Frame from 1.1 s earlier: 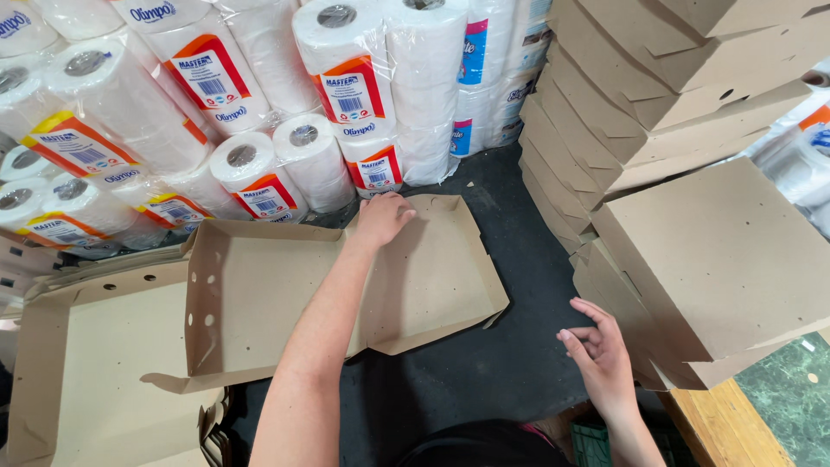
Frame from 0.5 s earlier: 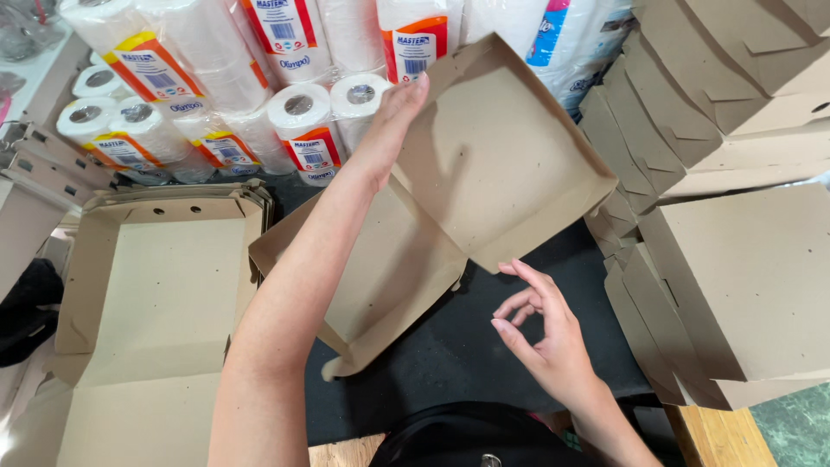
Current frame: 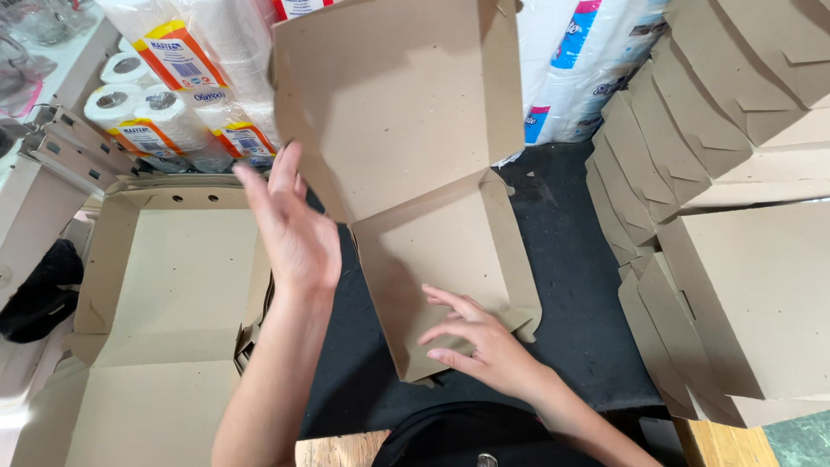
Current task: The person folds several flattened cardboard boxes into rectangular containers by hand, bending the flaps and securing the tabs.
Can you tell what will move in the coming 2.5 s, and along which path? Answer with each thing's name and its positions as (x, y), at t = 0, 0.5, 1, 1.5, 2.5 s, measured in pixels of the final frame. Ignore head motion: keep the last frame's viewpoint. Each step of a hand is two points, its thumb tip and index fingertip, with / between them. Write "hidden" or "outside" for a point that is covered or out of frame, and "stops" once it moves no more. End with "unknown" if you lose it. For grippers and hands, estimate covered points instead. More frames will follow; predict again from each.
open brown cardboard box: (418, 197) (389, 230) (399, 244) (401, 244) (427, 254)
left hand: (236, 178)/(301, 139) (295, 330)/(295, 285) (407, 315)/(412, 308) (409, 307)/(414, 306) (357, 335)/(347, 339)
right hand: (430, 357)/(419, 346) (458, 342)/(449, 324) (494, 311)/(479, 316) (495, 310)/(481, 316) (538, 316)/(529, 321)

